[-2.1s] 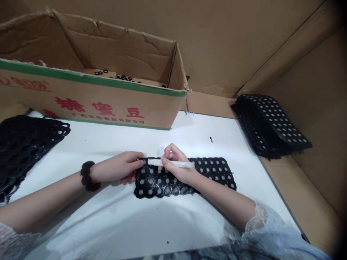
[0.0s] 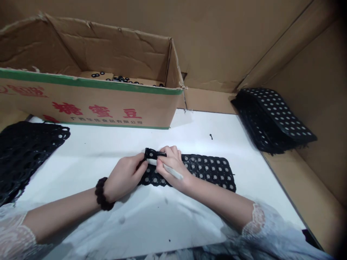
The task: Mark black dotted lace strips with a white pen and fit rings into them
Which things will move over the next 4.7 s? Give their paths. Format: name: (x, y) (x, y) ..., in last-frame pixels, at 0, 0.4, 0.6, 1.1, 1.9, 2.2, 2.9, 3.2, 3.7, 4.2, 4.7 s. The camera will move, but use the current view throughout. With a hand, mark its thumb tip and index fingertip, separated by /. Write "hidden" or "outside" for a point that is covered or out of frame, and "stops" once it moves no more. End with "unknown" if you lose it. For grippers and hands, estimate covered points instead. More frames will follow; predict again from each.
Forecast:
white pen: (165, 168) (174, 155) (174, 163) (174, 168) (173, 167) (173, 169) (169, 169) (167, 171) (168, 177) (166, 174) (174, 180)
left hand: (148, 162)/(146, 169) (149, 158)/(149, 163) (151, 158)/(148, 165) (150, 166)/(145, 172) (150, 161)/(142, 167) (149, 168)/(140, 173) (150, 170)/(142, 178) (150, 171)/(142, 177) (146, 168)/(139, 173) (147, 165)/(139, 172) (147, 175)/(138, 182)
right hand: (157, 162)/(159, 170) (165, 153)/(167, 164) (166, 157)/(168, 163) (166, 161)/(170, 171) (166, 159)/(168, 168) (165, 165)/(167, 173) (160, 163)/(161, 174) (160, 162)/(162, 174) (156, 174)/(160, 178) (158, 169)/(159, 175) (163, 182)/(170, 193)

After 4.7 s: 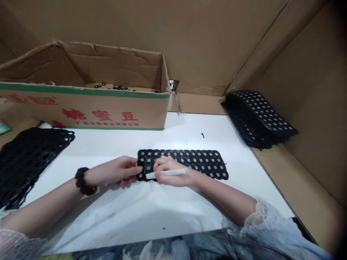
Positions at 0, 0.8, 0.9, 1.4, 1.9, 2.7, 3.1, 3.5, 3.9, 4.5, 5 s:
white pen: (167, 173) (172, 155) (172, 155) (172, 156) (173, 157) (163, 156) (172, 156) (172, 156) (172, 155) (167, 156) (169, 163)
left hand: (142, 169)/(135, 177) (148, 149)/(144, 154) (147, 148)/(143, 154) (145, 147)/(145, 152) (148, 142)/(148, 152) (151, 151)/(145, 157) (150, 148)/(148, 152) (151, 154)/(149, 155) (151, 152)/(149, 157) (149, 152)/(144, 156) (146, 163)/(144, 163)
right hand: (157, 175)/(164, 185) (164, 152)/(163, 162) (164, 152)/(163, 162) (163, 151)/(162, 163) (163, 151)/(165, 163) (156, 150)/(159, 156) (162, 154)/(165, 164) (162, 153)/(165, 164) (162, 152)/(164, 164) (157, 153)/(160, 161) (159, 159)/(161, 170)

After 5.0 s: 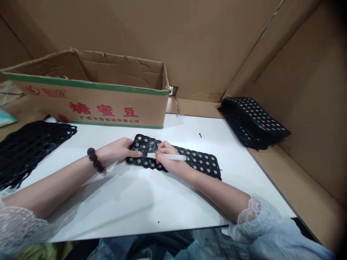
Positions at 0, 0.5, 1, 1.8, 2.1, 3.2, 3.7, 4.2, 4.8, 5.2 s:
black dotted lace strip: (175, 157) (174, 159) (176, 159) (175, 160) (174, 159) (171, 161) (170, 162) (169, 168) (172, 166) (171, 165)
white pen: (166, 157) (167, 155) (159, 158) (163, 160) (163, 159) (171, 149) (170, 149) (170, 153) (174, 152) (172, 155)
left hand: (144, 155)/(142, 155) (144, 153)/(139, 156) (146, 153)/(142, 156) (141, 162)/(137, 163) (141, 161)/(136, 165) (138, 164)/(133, 170) (147, 139)/(146, 142) (145, 140)/(146, 146) (152, 149)/(149, 157) (150, 151)/(148, 157)
right hand: (157, 152)/(158, 163) (157, 150)/(158, 162) (151, 153)/(155, 163) (153, 158)/(155, 167) (153, 157)/(155, 168) (161, 144)/(160, 156) (161, 145)/(161, 155) (160, 150)/(163, 161) (164, 148)/(168, 155) (160, 151)/(165, 157)

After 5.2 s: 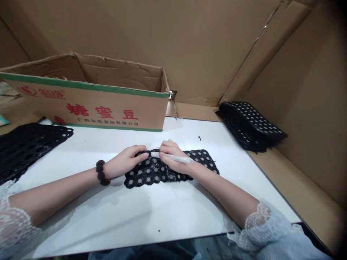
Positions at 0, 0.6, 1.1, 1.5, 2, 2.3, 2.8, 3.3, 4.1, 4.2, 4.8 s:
black dotted lace strip: (171, 168) (171, 164) (169, 167) (167, 165) (167, 165) (169, 162) (165, 162) (168, 161) stops
white pen: (172, 157) (163, 160) (169, 159) (172, 159) (167, 162) (162, 162) (168, 164) (165, 164) (163, 166) (163, 166) (163, 160)
left hand: (150, 154)/(147, 160) (148, 154)/(144, 159) (147, 158)/(145, 159) (145, 159)/(142, 160) (144, 159)/(143, 160) (146, 159)/(142, 161) (143, 156)/(144, 151) (144, 154)/(142, 148) (141, 165)/(138, 170) (141, 165)/(140, 168) (141, 163)/(140, 166)
right hand: (160, 154)/(165, 160) (155, 153)/(158, 157) (158, 157)/(163, 166) (160, 156)/(163, 167) (155, 158)/(160, 166) (153, 157)/(158, 162) (156, 159)/(158, 169) (153, 162)/(158, 170) (152, 164)/(156, 167) (152, 164)/(155, 168) (152, 158)/(155, 167)

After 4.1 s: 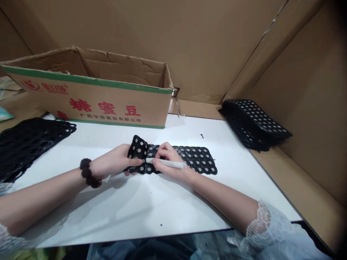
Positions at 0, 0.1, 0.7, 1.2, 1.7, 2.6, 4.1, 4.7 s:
white pen: (165, 162) (166, 163) (166, 157) (162, 163) (163, 163) (167, 162) (169, 159) (174, 151)
left hand: (144, 162)/(141, 166) (143, 161)/(142, 164) (144, 159)/(142, 162) (146, 157)/(144, 159) (144, 159)/(138, 164) (142, 165)/(130, 167) (141, 164)/(137, 170) (144, 137)/(146, 131)
right hand: (155, 160)/(159, 164) (155, 160)/(158, 164) (154, 155)/(158, 164) (153, 157)/(157, 165) (152, 159)/(157, 166) (155, 158)/(160, 166) (157, 153)/(159, 162) (164, 144)/(164, 152)

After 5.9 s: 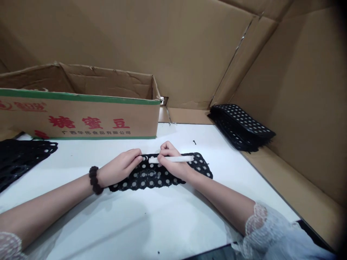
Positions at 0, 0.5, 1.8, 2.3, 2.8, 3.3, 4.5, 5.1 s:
black dotted lace strip: (163, 173) (159, 172) (163, 170) (161, 171) (163, 170) (160, 163) (160, 163) (157, 164)
white pen: (171, 159) (165, 167) (161, 184) (164, 175) (161, 179) (166, 165) (161, 171) (167, 166)
left hand: (143, 156)/(138, 163) (142, 164)/(138, 167) (143, 171)/(136, 170) (142, 173)/(133, 172) (141, 171)/(136, 176) (146, 167)/(146, 171) (143, 169)/(137, 173) (142, 174)/(137, 157)
right hand: (158, 156)/(162, 164) (154, 164)/(161, 171) (149, 177)/(151, 177) (151, 171)/(155, 179) (148, 173)/(153, 179) (152, 163)/(157, 169) (149, 165)/(153, 172) (154, 160)/(160, 163)

